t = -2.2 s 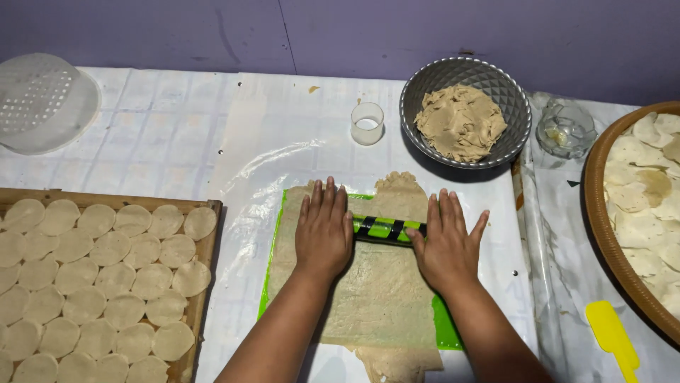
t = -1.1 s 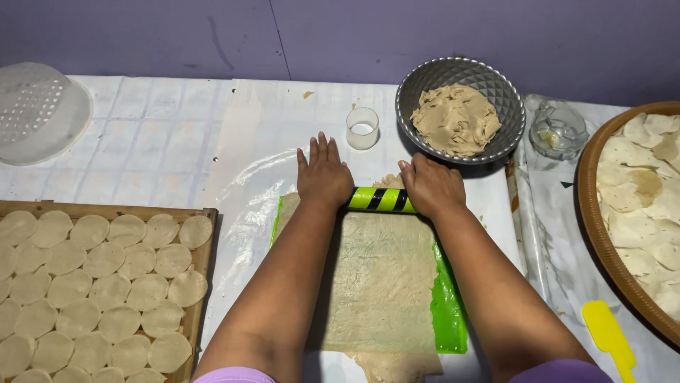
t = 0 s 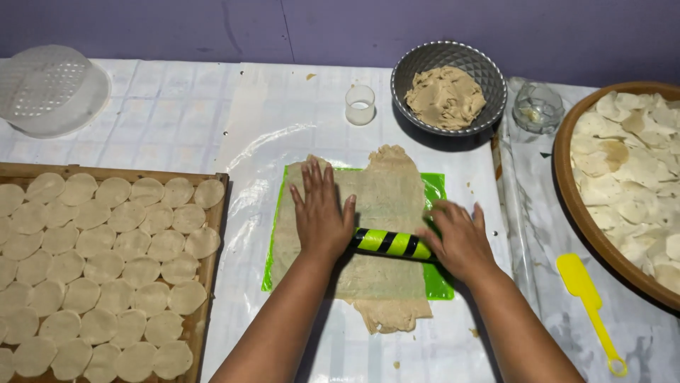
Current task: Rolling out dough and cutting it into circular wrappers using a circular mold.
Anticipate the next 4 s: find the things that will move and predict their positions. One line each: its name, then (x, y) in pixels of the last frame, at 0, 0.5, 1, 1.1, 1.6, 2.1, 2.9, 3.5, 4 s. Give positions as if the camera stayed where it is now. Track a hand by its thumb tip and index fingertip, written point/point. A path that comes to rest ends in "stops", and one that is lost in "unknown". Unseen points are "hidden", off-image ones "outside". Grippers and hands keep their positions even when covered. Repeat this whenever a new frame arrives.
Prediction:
green and black striped rolling pin: (385, 243) (381, 281) (334, 210) (311, 194) (302, 197) (298, 199) (294, 195) stops
yellow plastic spatula: (590, 306) (590, 306) (586, 296) (582, 299) (459, 307) (417, 296) (441, 183) (450, 164) (499, 249)
left hand: (351, 197)/(325, 165) (350, 288)/(346, 256) (304, 257)/(286, 233) (293, 245)/(272, 225) (287, 252)/(268, 235) (282, 253)/(267, 238) (268, 257)/(265, 232) (266, 253)/(264, 229) (322, 218)/(323, 200)
right hand: (416, 239)/(425, 214) (419, 296)/(425, 260) (578, 295)/(581, 269) (575, 297)/(581, 270) (429, 308)/(432, 300) (392, 299)/(389, 297) (419, 186)/(414, 184) (425, 164)/(421, 163) (470, 236)/(473, 231)

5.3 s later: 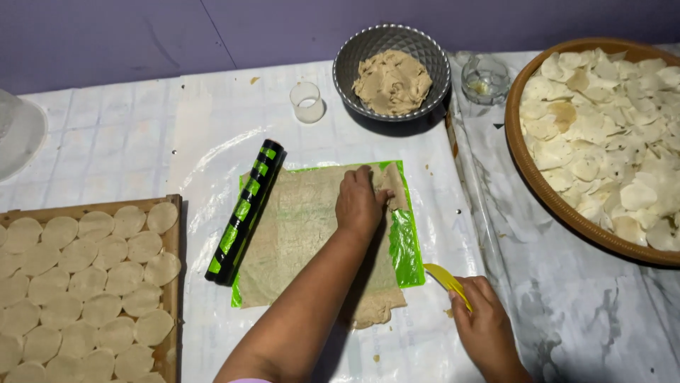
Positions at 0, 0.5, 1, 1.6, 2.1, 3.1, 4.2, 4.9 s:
green and black striped rolling pin: (245, 211) (245, 211) (245, 211) (245, 211) (253, 219) (376, 215) (382, 264) (381, 235)
yellow plastic spatula: (465, 301) (423, 338) (511, 293) (563, 287) stops
wide dough scrap: (375, 307) (377, 311) (374, 259) (389, 250) (389, 250) (389, 250) hidden hidden
left hand: (387, 196)/(371, 179) (382, 340)/(365, 309) (362, 272)/(363, 256) (354, 223)/(336, 194) (256, 236)/(234, 209) (351, 181)/(341, 156) (359, 250)/(343, 217) (354, 250)/(349, 221)
right hand: (453, 294)/(454, 282) (410, 331)/(421, 324) (498, 301)/(494, 276) (548, 288)/(552, 265) (535, 277)/(548, 253) (402, 172)/(411, 142) (409, 245)/(413, 211) (414, 249)/(418, 217)

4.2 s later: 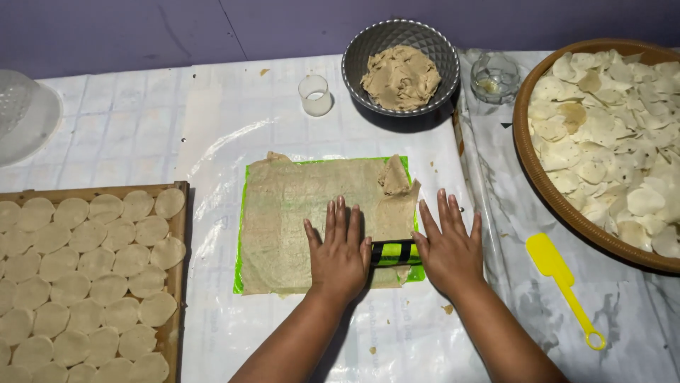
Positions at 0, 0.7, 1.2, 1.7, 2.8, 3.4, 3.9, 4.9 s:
green and black striped rolling pin: (389, 253) (388, 225) (385, 188) (385, 181) (388, 179) (388, 167) (383, 160) (380, 241)
left hand: (367, 239)/(352, 206) (361, 238)/(357, 210) (350, 164)/(339, 136) (355, 190)/(341, 164) (358, 196)/(353, 168) (348, 146)/(338, 129) (344, 122)/(334, 111) (345, 230)/(337, 199)
right hand: (416, 235)/(421, 202) (421, 240)/(426, 209) (408, 156)/(420, 130) (410, 187)/(429, 161) (422, 200)/(421, 169) (417, 136)/(427, 128) (412, 174)/(416, 150) (405, 232)/(412, 200)

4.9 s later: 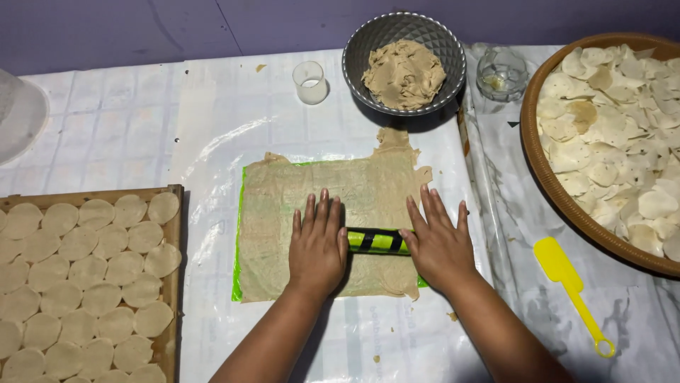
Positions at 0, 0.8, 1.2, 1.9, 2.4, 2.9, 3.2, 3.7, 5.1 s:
green and black striped rolling pin: (378, 242) (383, 292) (389, 308) (332, 233) (331, 239) (331, 239) (331, 239) (331, 239) (361, 257)
yellow plastic spatula: (573, 289) (573, 289) (573, 292) (437, 296) (496, 295) (565, 311) (572, 310) (571, 307) (576, 313)
small dough scrap: hidden hidden hidden hidden (412, 304) (409, 291) (395, 256) (420, 257) hidden
left hand: (343, 230)/(335, 198) (359, 293)/(347, 252) (338, 332)/(336, 299) (320, 276)/(304, 247) (410, 333)/(398, 309) (401, 286)/(399, 286) (399, 261)/(398, 247) (421, 262)/(420, 249) (352, 275)/(335, 247)
right hand: (404, 232)/(412, 199) (406, 291)/(421, 251) (569, 297)/(587, 267) (422, 305)/(418, 297) (481, 302)/(476, 296) (551, 309)/(554, 301) (563, 308)/(568, 305) (562, 304)/(567, 300) (482, 288)/(501, 254)

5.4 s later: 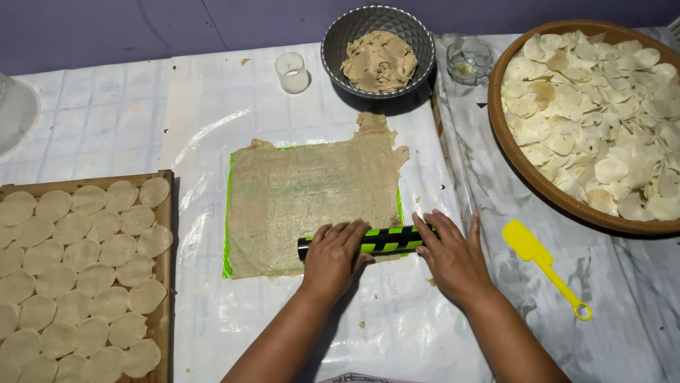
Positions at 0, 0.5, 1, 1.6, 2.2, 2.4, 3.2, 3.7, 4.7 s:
green and black striped rolling pin: (372, 242) (377, 209) (380, 234) (378, 251) (374, 183) (373, 205) (449, 178) (435, 194) (435, 194)
translucent circular mold: (292, 72) (292, 72) (292, 72) (292, 72) (292, 72) (292, 72) (292, 72) (292, 72) (249, 255)
left hand: (372, 261)/(365, 227) (351, 175)/(331, 144) (360, 206)/(337, 174) (343, 264)/(347, 237) (343, 152)/(331, 121) (348, 191)/(339, 171) (254, 258)/(222, 235) (258, 260)/(225, 238) (222, 278)/(203, 250)
right hand: (425, 255)/(414, 222) (402, 175)/(405, 149) (411, 203)/(423, 179) (423, 270)/(414, 237) (392, 144)/(406, 112) (390, 193)/(396, 160) (443, 234)/(450, 199) (338, 148)/(338, 118) (272, 265)/(272, 257)

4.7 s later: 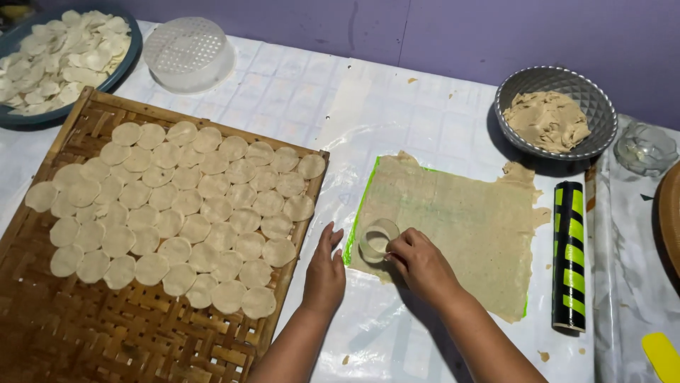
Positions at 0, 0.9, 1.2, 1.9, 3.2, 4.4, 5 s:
translucent circular mold: (378, 240) (366, 244) (364, 245) (403, 254) (441, 269) (479, 281) (475, 279)
left hand: (338, 251)/(329, 222) (345, 258)/(346, 234) stops
right hand: (389, 257)/(392, 250) (354, 246)/(363, 231) (356, 245)/(365, 230) (393, 247)/(404, 232) (433, 261)/(443, 245) (468, 272)/(480, 258) (466, 269)/(478, 259)

